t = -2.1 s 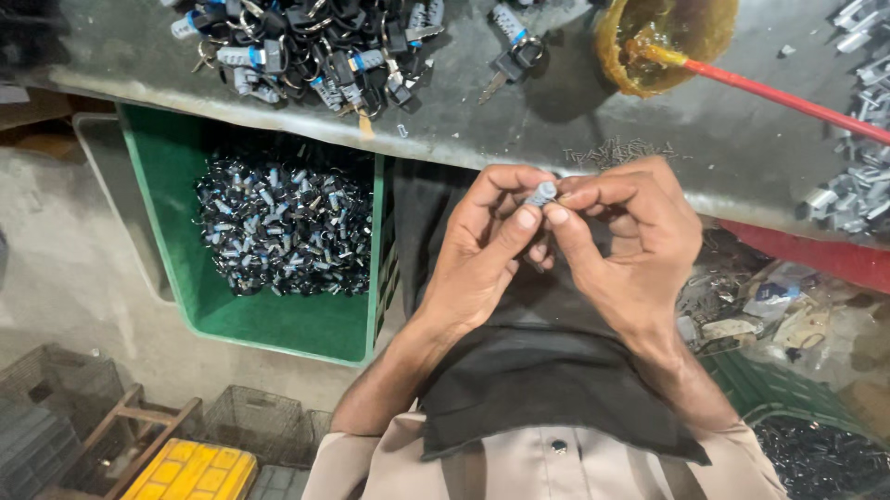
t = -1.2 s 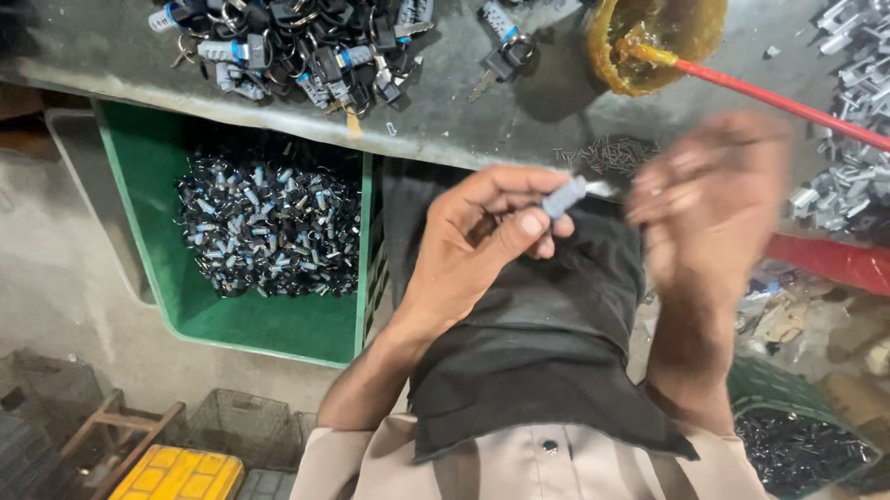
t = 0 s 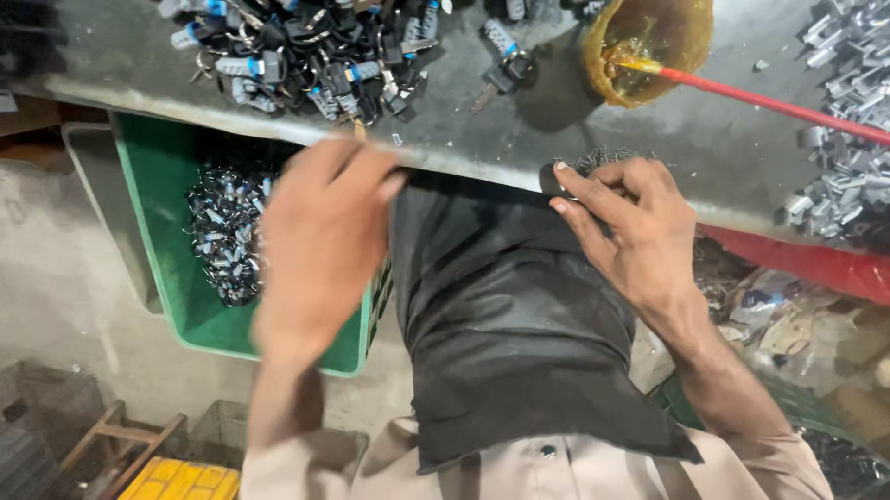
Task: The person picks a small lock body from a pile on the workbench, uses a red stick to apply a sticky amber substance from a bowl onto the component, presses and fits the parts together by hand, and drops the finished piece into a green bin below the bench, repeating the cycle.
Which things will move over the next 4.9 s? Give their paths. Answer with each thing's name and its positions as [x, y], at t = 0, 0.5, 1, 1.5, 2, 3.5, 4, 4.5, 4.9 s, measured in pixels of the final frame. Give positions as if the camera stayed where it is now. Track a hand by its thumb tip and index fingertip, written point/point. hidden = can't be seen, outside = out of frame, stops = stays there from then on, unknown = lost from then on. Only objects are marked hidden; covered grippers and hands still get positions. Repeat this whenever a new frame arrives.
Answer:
red stick with yellow tip: [751, 97] [751, 97] [751, 97] [751, 97] [751, 97] [751, 97] [789, 111] [782, 115] [787, 123]
gray lock cylinder with keys: [501, 39] [460, 113] [479, 182] [495, 241] [510, 212] [542, 223] [587, 99] [483, 186] [471, 191]
left hand: [391, 191]/[395, 160] [467, 119]/[454, 93] [520, 252]/[511, 225] [509, 241]/[527, 210] [508, 227]/[522, 193] [526, 239]/[554, 208] [552, 123]/[578, 113] [454, 202]/[492, 196] [459, 208]/[462, 190]
right hand: [560, 207]/[562, 171] [560, 207]/[560, 185] [601, 193]/[618, 188] [527, 247]/[531, 240] [532, 234]/[551, 220] [584, 222]/[632, 162] [865, 138]/[869, 126] [677, 175]/[678, 148] [769, 136]/[806, 117]

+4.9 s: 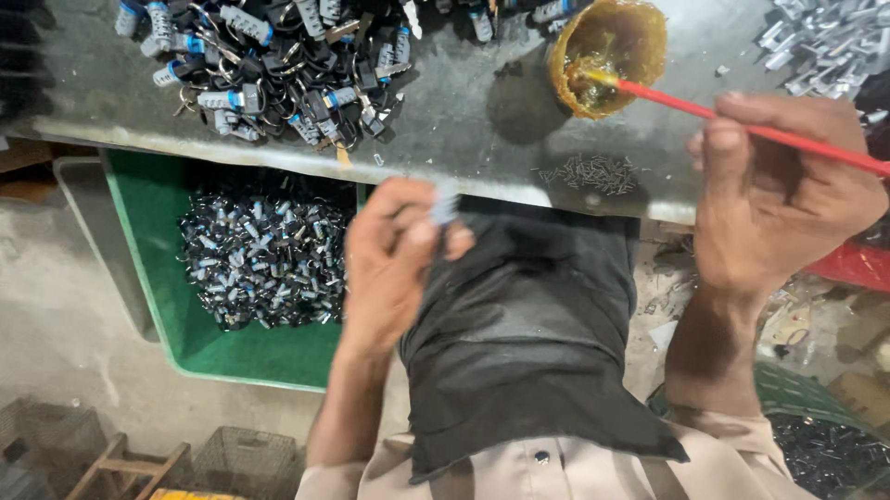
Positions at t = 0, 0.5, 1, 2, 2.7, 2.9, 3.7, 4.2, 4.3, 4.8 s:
red stick with yellow tip: [737, 124] [750, 132] [717, 109] [717, 109] [717, 109] [717, 109] [747, 109] [723, 98] stops
gray lock cylinder with keys: [444, 206] [543, 123] hidden hidden hidden hidden hidden hidden hidden hidden
gray lock cylinder with keys: hidden hidden hidden [433, 86] [524, 207] [527, 209] [551, 104] [463, 246] hidden hidden
left hand: [432, 224]/[435, 205] [507, 150]/[527, 138] [341, 282]/[333, 265] [443, 94]/[420, 80] [513, 221]/[532, 198] [514, 225]/[533, 204] [519, 121]/[540, 113] [468, 239]/[490, 217] [394, 279]/[396, 261] [413, 63]/[400, 45]
right hand: [723, 135]/[756, 116] [792, 138]/[782, 133] [560, 220]/[557, 180] [565, 213]/[583, 211] [543, 224]/[560, 216] [545, 220]/[561, 214] [824, 116]/[821, 114] [636, 183]/[640, 150] [580, 211]/[578, 177] [550, 216]/[551, 188]

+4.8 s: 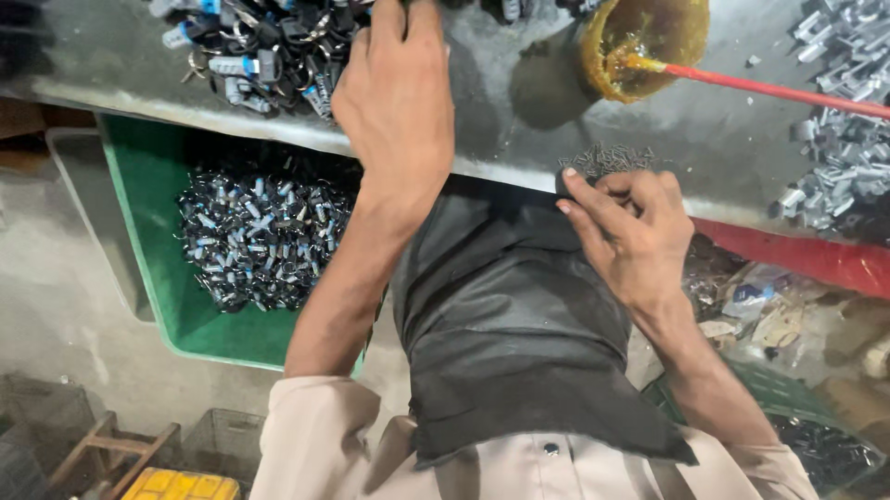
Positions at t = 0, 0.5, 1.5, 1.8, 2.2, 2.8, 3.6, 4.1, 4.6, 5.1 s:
red stick with yellow tip: [758, 86] [758, 86] [758, 86] [758, 86] [758, 86] [795, 107] [738, 102] stops
gray lock cylinder with keys: hidden [421, 75] [513, 206] [525, 208] [546, 204] [583, 107] hidden hidden hidden hidden
gray lock cylinder with keys: hidden hidden hidden hidden hidden hidden hidden [325, 85] [539, 192] [560, 185]
left hand: [433, 43]/[422, 23] [404, 86]/[450, 90] [503, 201]/[522, 191] [507, 207]/[533, 200] [513, 222]/[531, 195] [546, 120]/[576, 107] [361, 168]/[360, 143] [339, 87]/[316, 64] [529, 210]/[542, 184] [532, 204]/[549, 175]
right hand: [564, 207]/[568, 178] [567, 199]/[563, 183] [533, 221]/[553, 215] [534, 222]/[550, 214] [702, 158]/[776, 109] [841, 120]/[837, 111] [560, 204]/[555, 178] [579, 205]/[591, 203] [555, 207]/[574, 204] [694, 172]/[760, 130]

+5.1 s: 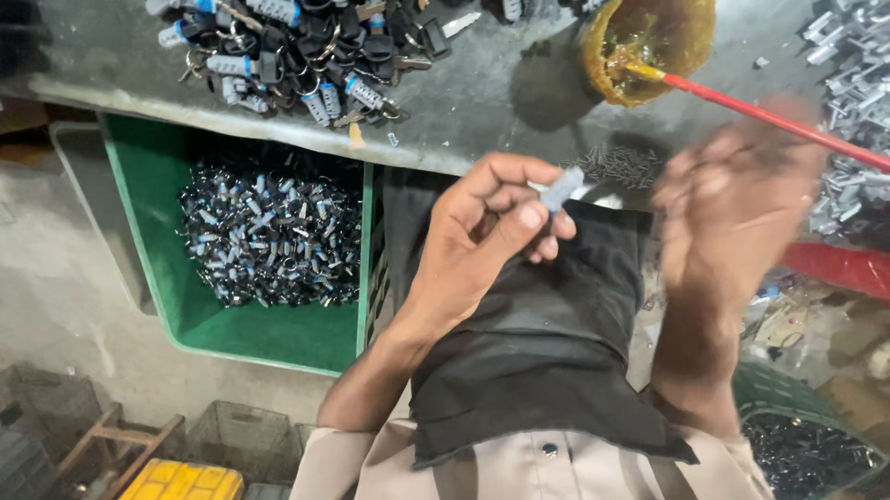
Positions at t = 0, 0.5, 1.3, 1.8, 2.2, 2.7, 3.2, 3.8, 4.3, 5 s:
red stick with yellow tip: [758, 114] [795, 122] [767, 120] [767, 120] [767, 120] [767, 120] [767, 120] [783, 115] [816, 103] [764, 106]
gray lock cylinder with keys: [560, 189] [589, 99] hidden hidden hidden hidden hidden hidden hidden hidden
gray lock cylinder with keys: [363, 92] [363, 92] [363, 92] [390, 71] [561, 173] [550, 195] [552, 207] [582, 131] [604, 102] hidden
left hand: [532, 208]/[550, 179] [550, 118]/[582, 107] [305, 220]/[304, 207] [385, 90]/[377, 73] [539, 164]/[578, 180] [537, 207]/[553, 189] [527, 213]/[555, 201] [550, 153]/[568, 136] [562, 124]/[591, 120] [407, 118]/[382, 113]
right hand: [697, 176]/[767, 135] [833, 142]/[837, 132] [582, 213]/[586, 177] [581, 206]/[584, 195] [619, 202]/[633, 197] [560, 212]/[582, 206] [559, 222]/[582, 214] [762, 132]/[793, 105] [835, 107]/[832, 89] [556, 207]/[558, 169]

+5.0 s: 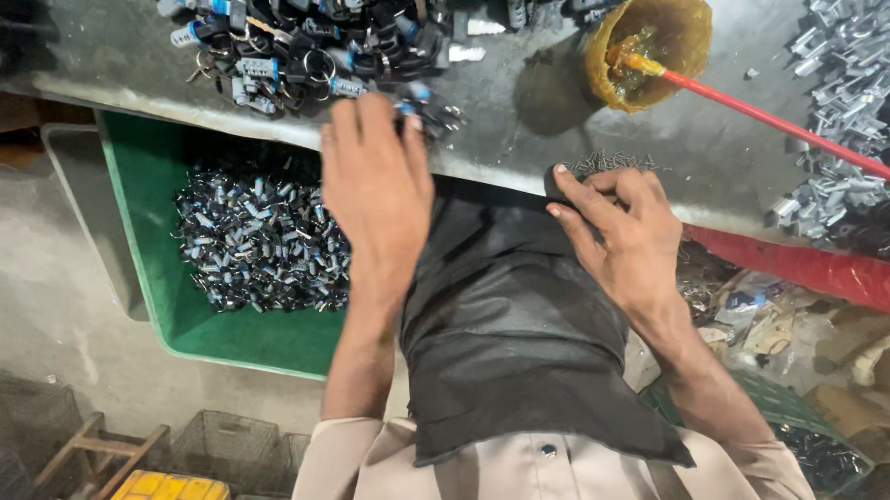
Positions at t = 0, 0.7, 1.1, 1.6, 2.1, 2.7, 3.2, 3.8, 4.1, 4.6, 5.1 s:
red stick with yellow tip: [758, 114] [758, 114] [758, 114] [758, 114] [788, 112] [769, 107] stops
gray lock cylinder with keys: hidden [514, 168] [553, 195] [563, 215] [585, 93] [498, 195] hidden hidden hidden hidden hidden
gray lock cylinder with keys: hidden [470, 116] [470, 116] [470, 116] [470, 116] [470, 116] [470, 116] [514, 210] [539, 184] [542, 166] [538, 190]
left hand: [411, 123]/[387, 118] [490, 169]/[524, 159] [544, 214]/[554, 185] [550, 223]/[570, 205] [551, 110]/[572, 99] [460, 190]/[522, 130] [493, 131]/[446, 123] [545, 211]/[542, 205] [555, 186]/[545, 185] [564, 160]/[553, 153] [535, 202]/[561, 172]
right hand: [555, 212]/[557, 175] [586, 204]/[607, 206] [566, 210]/[587, 210] [573, 222]/[610, 198] [811, 118]/[831, 108] [718, 147]/[722, 123] [558, 214]/[563, 166] [561, 219]/[572, 202] [566, 199]/[578, 189] [590, 183]/[608, 184] [550, 211]/[570, 203]

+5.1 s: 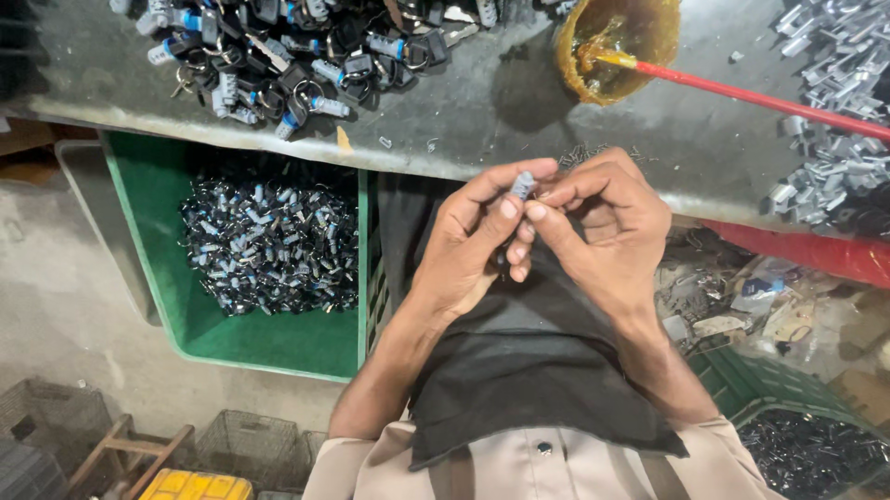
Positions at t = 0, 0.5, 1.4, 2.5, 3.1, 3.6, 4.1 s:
red stick with yellow tip: [744, 94] [744, 94] [744, 94] [771, 123] [748, 95] stops
gray lock cylinder with keys: [521, 186] [527, 192] [534, 206] [570, 103] hidden hidden hidden
gray lock cylinder with keys: [385, 44] [385, 44] [385, 44] [385, 44] [385, 44] [424, 89] [521, 197]
left hand: [517, 198]/[545, 166] [519, 202]/[551, 169] [516, 205]/[562, 181] [529, 131]/[553, 120] [310, 201]/[320, 171] [421, 97]/[405, 81] [508, 193]/[554, 205]
right hand: [536, 206]/[554, 198] [545, 206]/[562, 198] [558, 221]/[601, 156] [838, 137]/[837, 130] [529, 194]/[523, 148] [551, 200]/[548, 188] [583, 200]/[596, 188]

